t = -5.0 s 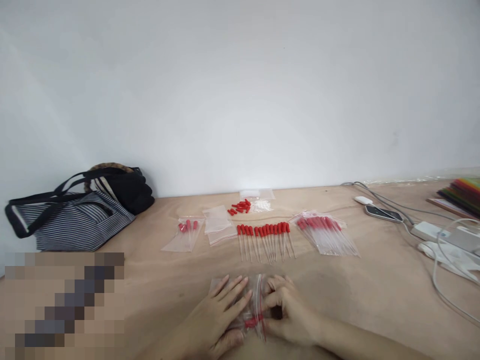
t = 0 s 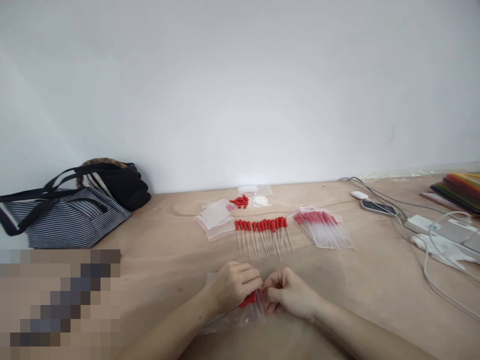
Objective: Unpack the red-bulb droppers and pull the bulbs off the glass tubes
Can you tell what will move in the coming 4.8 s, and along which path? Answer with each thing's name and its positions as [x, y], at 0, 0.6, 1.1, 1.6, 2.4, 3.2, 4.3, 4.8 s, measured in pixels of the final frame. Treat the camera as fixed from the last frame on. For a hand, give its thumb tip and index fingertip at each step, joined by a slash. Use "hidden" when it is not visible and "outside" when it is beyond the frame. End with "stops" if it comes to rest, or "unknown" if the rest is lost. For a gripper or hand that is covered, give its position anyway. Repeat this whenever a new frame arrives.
clear zip bag: [236, 311] [235, 312] [234, 317] [233, 320] [236, 328] stops
bunch of red-bulb droppers: [245, 302] [243, 299] [243, 305] [240, 305] [245, 314] [245, 315] [248, 313] [249, 316]
left hand: [262, 284]/[259, 287] [256, 279]/[264, 281] [264, 286]/[261, 293] [253, 274]/[256, 287] [263, 291]/[263, 294] [263, 291]/[262, 297] [266, 284]/[265, 289] unknown
right hand: [265, 298]/[263, 303] [254, 292]/[267, 301] [253, 308]/[266, 304] [272, 283]/[269, 285] [269, 299]/[269, 309] [273, 302]/[267, 307] [274, 294]/[268, 297] [277, 297]/[276, 306]

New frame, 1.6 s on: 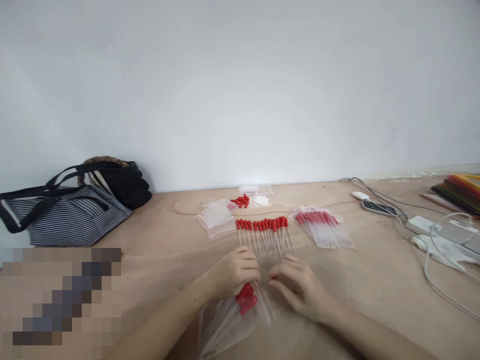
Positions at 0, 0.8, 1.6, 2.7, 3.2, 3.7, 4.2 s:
clear zip bag: [234, 319] [237, 327] [238, 327] [241, 324] [241, 326] [239, 325] [248, 312]
bunch of red-bulb droppers: [241, 304] [246, 313] [246, 314] [249, 312] [250, 315] [249, 316] [249, 306]
left hand: [254, 273]/[257, 286] [265, 291]/[265, 294] [264, 291]/[264, 296] [267, 284]/[267, 288] unknown
right hand: [274, 282]/[270, 284] [271, 298]/[271, 308] [274, 302]/[268, 307] [276, 293]/[270, 296] [278, 296]/[277, 305] [267, 301]/[260, 290] [284, 311]/[273, 308]

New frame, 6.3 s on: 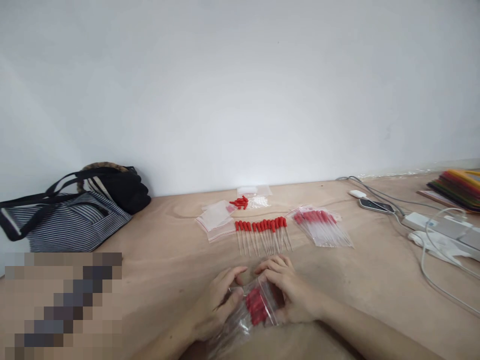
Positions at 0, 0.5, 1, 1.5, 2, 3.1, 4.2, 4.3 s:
bunch of red-bulb droppers: [251, 311] [250, 310] [253, 310] [252, 308] [253, 311] [257, 308] [265, 307] [268, 305]
left hand: [242, 293]/[248, 272] [244, 287]/[242, 296] [247, 280]/[245, 290] [248, 282]/[246, 285] [248, 283]/[251, 277] [245, 279]/[250, 275] [245, 282]/[249, 282] [245, 283]/[250, 285]
right hand: [267, 328]/[258, 292] [265, 328]/[254, 290] [266, 328]/[267, 293] [265, 327]/[258, 288] [268, 329]/[266, 299] [266, 325]/[262, 303] [271, 319]/[266, 304] [278, 320]/[269, 305]

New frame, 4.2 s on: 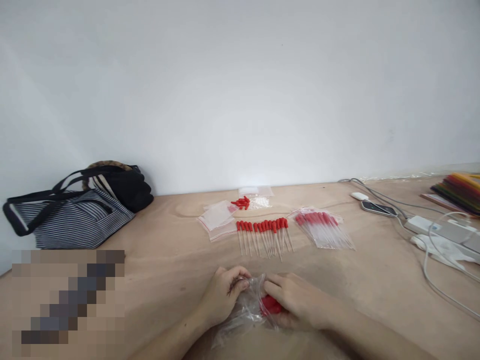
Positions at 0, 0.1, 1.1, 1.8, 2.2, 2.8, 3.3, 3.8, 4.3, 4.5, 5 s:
clear zip bag: [243, 315] [245, 316] [247, 316] [246, 313] [240, 310] [201, 258] [182, 233] stops
bunch of red-bulb droppers: [265, 306] [268, 305] [278, 295] [280, 280] [282, 276] [274, 244] [258, 237] [254, 233] hidden hidden hidden
left hand: [246, 281]/[250, 282] [246, 282]/[250, 284] [243, 283]/[248, 282] [242, 279]/[245, 276] [234, 280]/[239, 284] unknown
right hand: [271, 319]/[266, 304] [278, 320]/[270, 305] [290, 315]/[276, 294] [277, 277]/[284, 281] [279, 265]/[284, 270] [270, 236]/[275, 237] [250, 228]/[256, 228] [242, 226]/[248, 225] [240, 222]/[239, 217] [256, 213]/[257, 211] [330, 221]/[336, 221]

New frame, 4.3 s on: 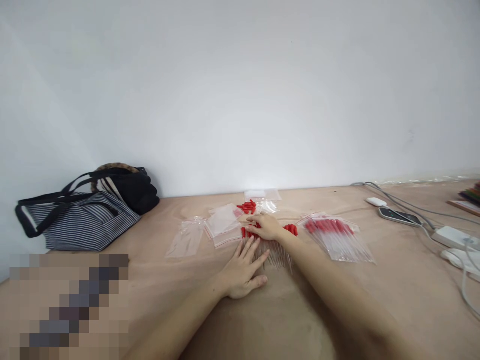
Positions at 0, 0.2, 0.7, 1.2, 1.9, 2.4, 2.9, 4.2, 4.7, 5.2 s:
clear zip bag: [348, 242] [348, 242] [348, 242] [347, 242] [311, 278] [240, 321] [242, 333] [243, 344] stops
bunch of red-bulb droppers: [343, 233] [343, 233] [343, 233] [341, 233] [302, 257] [254, 309] [253, 323] [255, 330] stops
right hand: [247, 228]/[246, 221] [265, 219]/[265, 216] [345, 228]/[351, 229] [341, 231]/[350, 235] [315, 251]/[318, 260] [266, 295]/[269, 289] [265, 306]/[275, 317] [268, 311]/[272, 319] [266, 303]/[274, 319] [272, 311]/[270, 316]

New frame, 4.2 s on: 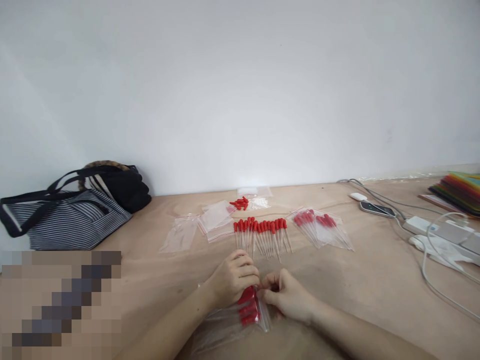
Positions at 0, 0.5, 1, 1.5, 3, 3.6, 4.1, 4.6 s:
left hand: [253, 278]/[258, 288] [253, 277]/[258, 287] [252, 276]/[259, 286] [253, 277]/[259, 286] [263, 291]/[265, 293] [258, 283]/[262, 294] [259, 285]/[259, 291] [254, 285]/[258, 292]
right hand: [257, 297]/[261, 303] [254, 289]/[262, 303] [260, 296]/[258, 301] [255, 286]/[263, 303] [269, 299]/[263, 302] [271, 295]/[265, 297] [268, 297]/[268, 301] [266, 302]/[270, 305]

